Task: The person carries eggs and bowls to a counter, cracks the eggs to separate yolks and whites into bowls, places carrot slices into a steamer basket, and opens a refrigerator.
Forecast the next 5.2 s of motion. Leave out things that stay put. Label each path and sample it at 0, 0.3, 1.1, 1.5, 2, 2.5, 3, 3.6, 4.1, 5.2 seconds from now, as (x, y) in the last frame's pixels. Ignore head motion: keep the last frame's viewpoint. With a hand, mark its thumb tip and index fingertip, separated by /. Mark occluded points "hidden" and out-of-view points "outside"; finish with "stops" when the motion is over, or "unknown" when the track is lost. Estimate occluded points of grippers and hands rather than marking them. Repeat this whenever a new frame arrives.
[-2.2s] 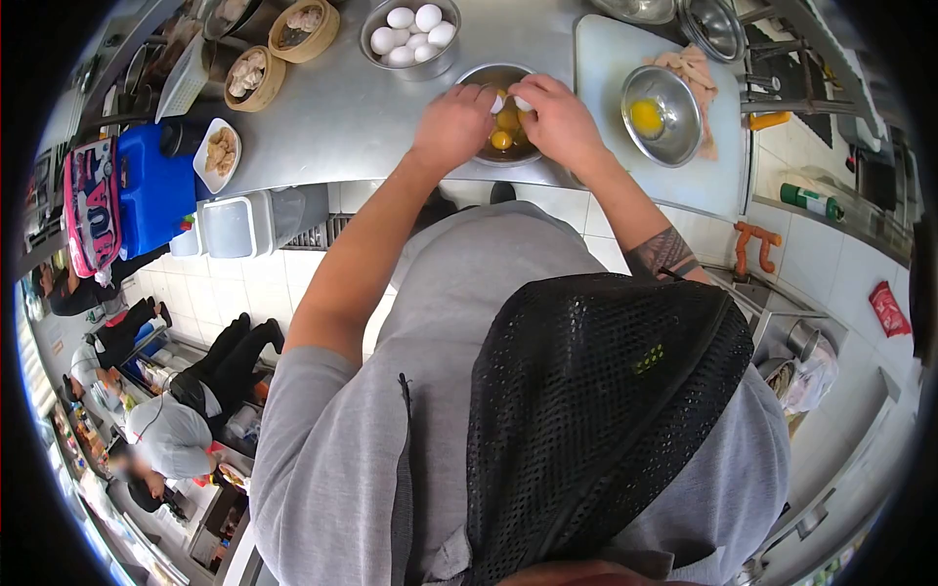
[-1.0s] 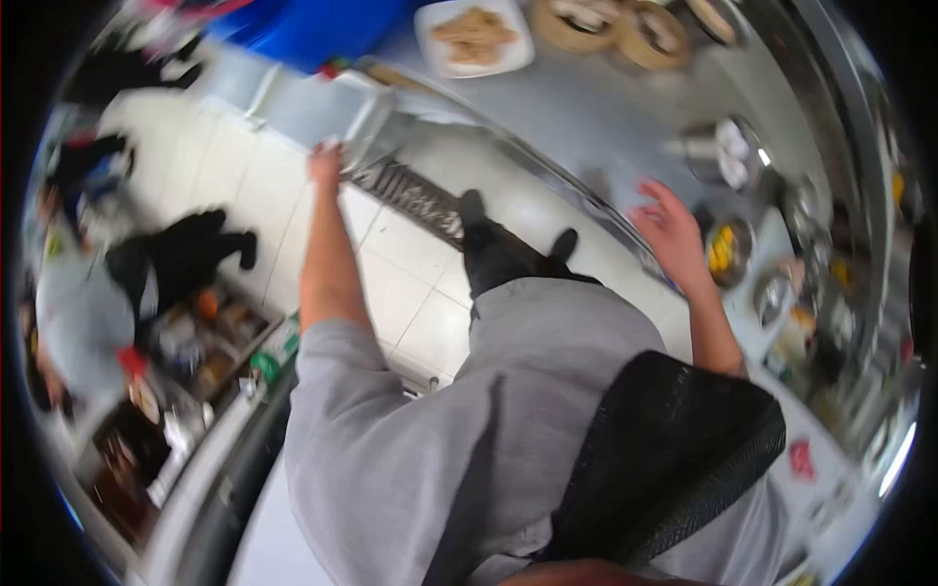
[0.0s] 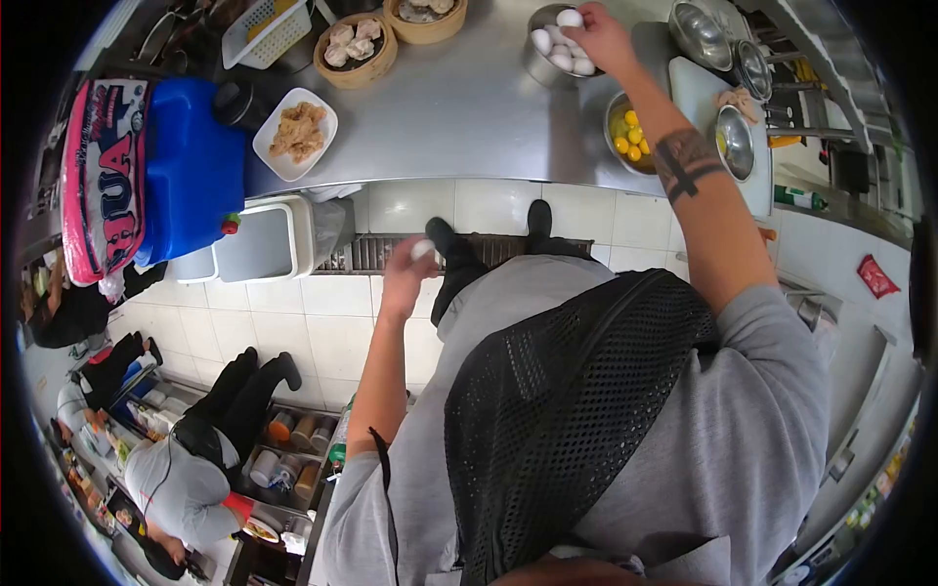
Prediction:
white egg: (422, 251) (563, 170) (659, 143) (664, 145) (656, 139) (659, 138) (667, 116) (321, 256) (287, 252) hidden
white egg: (569, 19) (666, 98) (700, 142) (688, 144) (673, 141) (674, 143) (693, 130) (598, 131) (539, 175) (710, 170)
left hand: (430, 251)/(425, 238) (581, 182)/(561, 153) (668, 158)/(659, 128) (671, 155)/(662, 135) (660, 153)/(654, 131) (649, 146)/(654, 124) (668, 128)/(659, 92) (333, 251)/(313, 250) (285, 253)/(284, 251) (585, 69)/(575, 55)
right hand: (573, 31)/(575, 21) (671, 93)/(663, 76) (710, 132)/(696, 128) (677, 151)/(680, 137) (665, 146)/(662, 134) (669, 146)/(665, 130) (683, 123)/(673, 114) (596, 107)/(586, 109) (528, 157)/(528, 155) (711, 161)/(701, 157)

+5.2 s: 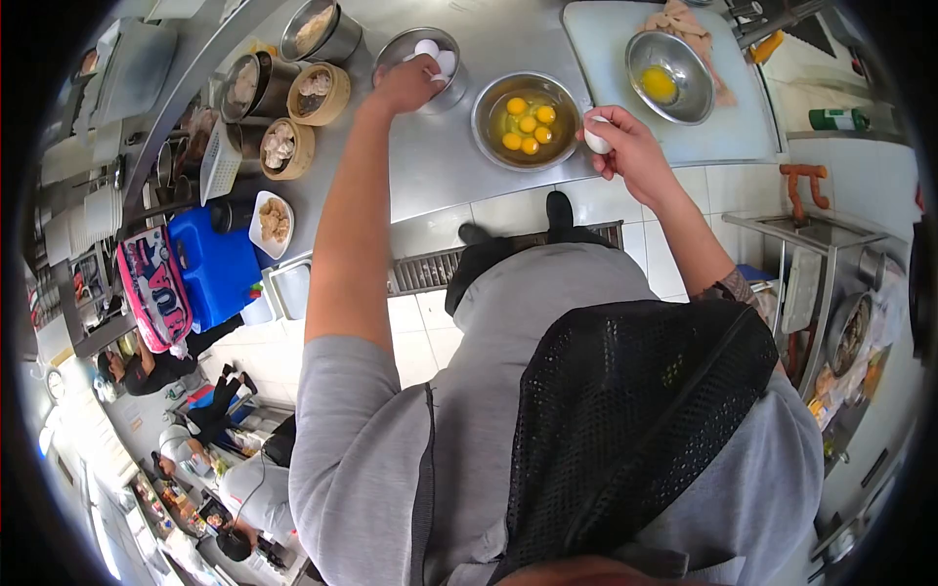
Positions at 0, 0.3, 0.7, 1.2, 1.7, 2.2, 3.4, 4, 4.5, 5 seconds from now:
white egg: (596, 135) (591, 122) (556, 62) (575, 87) (559, 103) (548, 110) (449, 134) (379, 243) (398, 222) (555, 149)
white egg: (425, 67) (411, 64) (507, 108) (531, 111) (533, 112) (527, 119) (318, 232) (312, 300) hidden hidden
left hand: (441, 85)/(435, 74) (408, 74)/(407, 60) (517, 115)/(495, 90) (545, 126)/(529, 95) (536, 126)/(528, 108) (535, 133)/(528, 110) (325, 233)/(318, 226) (309, 298)/(314, 296) (361, 259)/(359, 249) (428, 95)/(425, 69)
right hand: (588, 123)/(584, 122) (584, 112)/(578, 109) (540, 86)/(539, 51) (568, 77)/(563, 69) (542, 118)/(537, 101) (539, 123)/(534, 110) (420, 147)/(427, 133) (372, 251)/(377, 237) (379, 207)/(395, 206) (544, 158)/(542, 137)

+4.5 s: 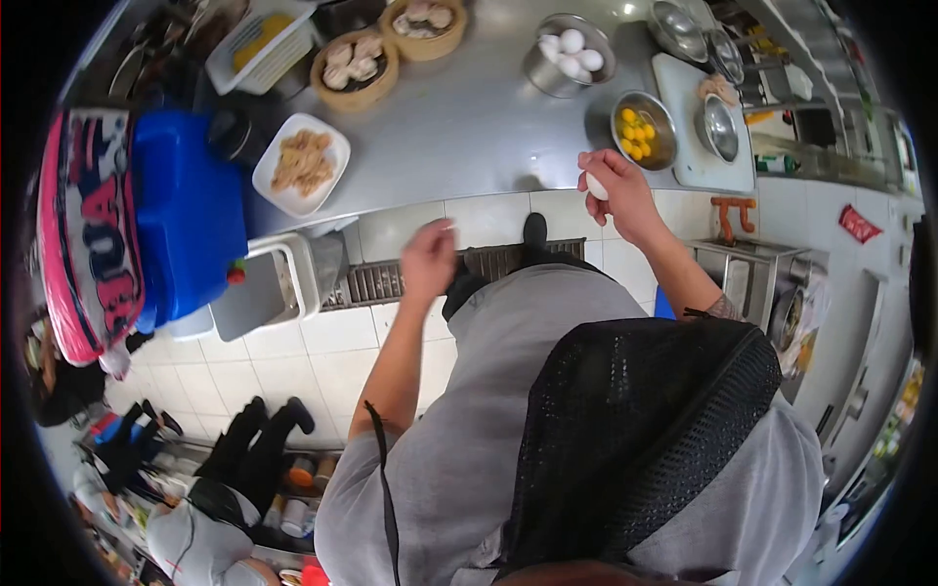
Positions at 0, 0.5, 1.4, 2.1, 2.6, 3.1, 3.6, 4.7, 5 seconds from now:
white egg: (596, 185) (692, 163) (736, 133) (719, 131) (677, 131) (659, 129) (663, 118) (336, 269) (284, 310)
white egg: hidden (568, 64) (686, 139) (682, 141) (657, 134) (647, 136) hidden hidden hidden
left hand: (445, 232)/(443, 219) (570, 79)/(565, 55) (692, 152)/(688, 127) (696, 150)/(679, 126) (680, 139)/(660, 127) (663, 143)/(648, 129) (647, 128)/(649, 108) (354, 267)/(331, 265) (288, 301)/(284, 304)
right hand: (583, 162)/(582, 168) (689, 167)/(683, 151) (728, 141)/(731, 116) (730, 121)/(713, 124) (686, 138)/(669, 124) (666, 140)/(656, 124) (679, 131)/(674, 110) (587, 175)/(573, 151) (535, 220)/(531, 184)

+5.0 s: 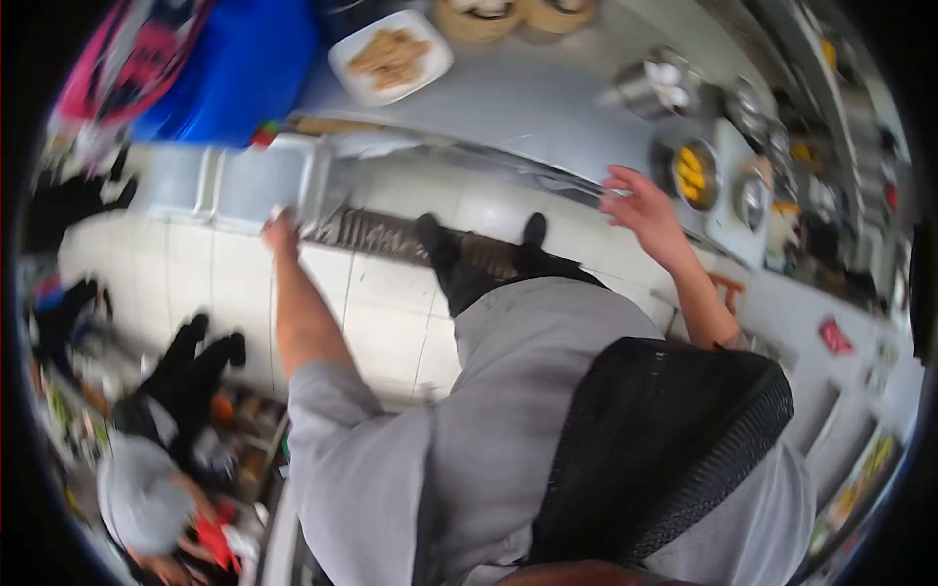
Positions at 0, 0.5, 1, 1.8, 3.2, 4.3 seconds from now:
white egg: hidden (336, 226) (632, 202) (722, 188) (714, 177) (487, 149)
white egg: hidden (669, 80) (727, 118) (756, 203) (725, 188) (700, 162)
left hand: (288, 205)/(280, 209) (325, 211)/(333, 210) (644, 214)/(632, 185) (724, 203)/(724, 179) (710, 183)/(715, 172) (517, 161)/(485, 134)
right hand: (610, 199)/(611, 169) (666, 87)/(665, 65) (732, 122)/(722, 106) (761, 201)/(756, 188) (721, 191)/(722, 178) (690, 160)/(678, 140)

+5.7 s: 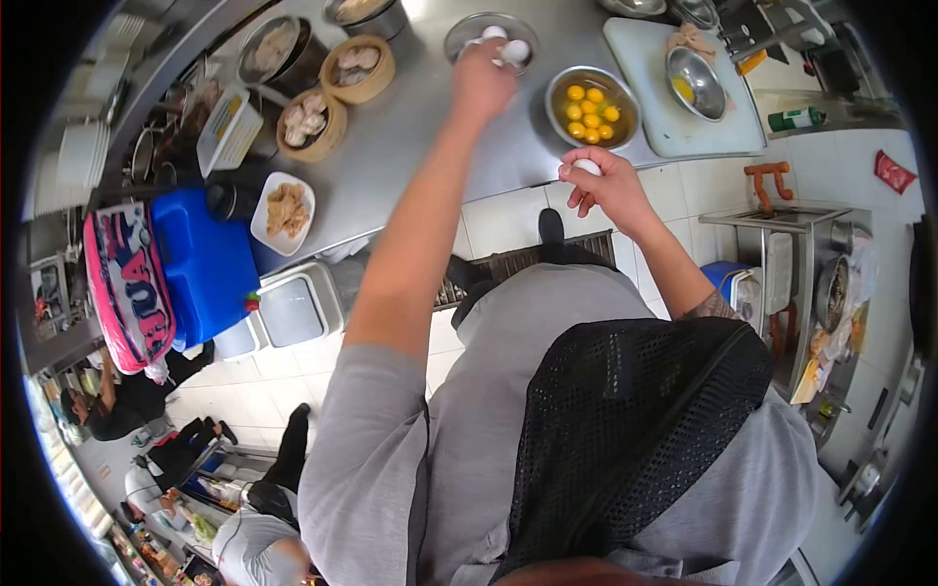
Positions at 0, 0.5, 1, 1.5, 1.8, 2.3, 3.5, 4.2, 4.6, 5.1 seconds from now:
white egg: (586, 167) (669, 135) (644, 95) (637, 94) (626, 102) (618, 105) (587, 112) (450, 233) (496, 194) (634, 151)
white egg: hidden (523, 34) (606, 106) (609, 104) (605, 107) (600, 106) (416, 186) (310, 310) hidden hidden
left hand: (506, 71)/(502, 46) (542, 48)/(522, 32) (629, 115)/(611, 86) (618, 118)/(604, 94) (612, 119)/(599, 100) (605, 118)/(597, 99) (443, 187)/(413, 172) (313, 308)/(310, 309) (383, 282)/(380, 273) (505, 50)/(491, 32)
right hand: (564, 170)/(563, 164) (662, 139)/(656, 125) (641, 96)/(642, 63) (623, 107)/(621, 89) (619, 114)/(610, 99) (614, 111)/(608, 97) (564, 117)/(556, 98) (440, 250)/(435, 229) (476, 206)/(486, 186) (624, 134)/(624, 140)

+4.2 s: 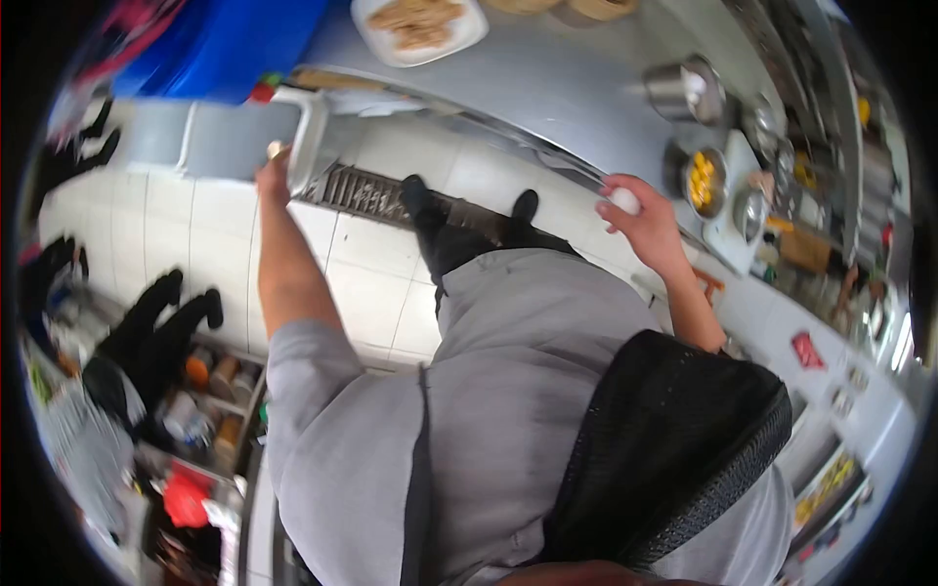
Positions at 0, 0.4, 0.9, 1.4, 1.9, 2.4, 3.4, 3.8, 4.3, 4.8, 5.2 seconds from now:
white egg: (624, 201) (665, 200) (727, 239) (740, 236) (787, 218) (750, 210) (735, 206) (731, 201) (760, 206) (758, 212) (751, 214)
white egg: hidden hidden hidden (711, 80) (738, 194) (729, 195) (724, 196) (724, 191) (753, 176) (746, 170) (734, 169)
left hand: (285, 149)/(276, 149) (428, 173)/(427, 160) (704, 102)/(705, 81) (710, 96)/(705, 73) (738, 209)/(741, 184) (728, 211)/(732, 185) (718, 203)/(719, 185) (718, 199)/(723, 184) (745, 181)/(756, 174) (741, 180)/(750, 165) (733, 178)/(737, 161)
right hand: (602, 207)/(604, 183) (648, 197)/(656, 185) (733, 227)/(725, 226) (743, 235)/(736, 224) (780, 220)/(785, 206) (750, 210)/(747, 197) (729, 210)/(732, 200) (727, 204)/(732, 195) (756, 205)/(762, 198) (753, 209)/(756, 202) (747, 208)/(749, 201)

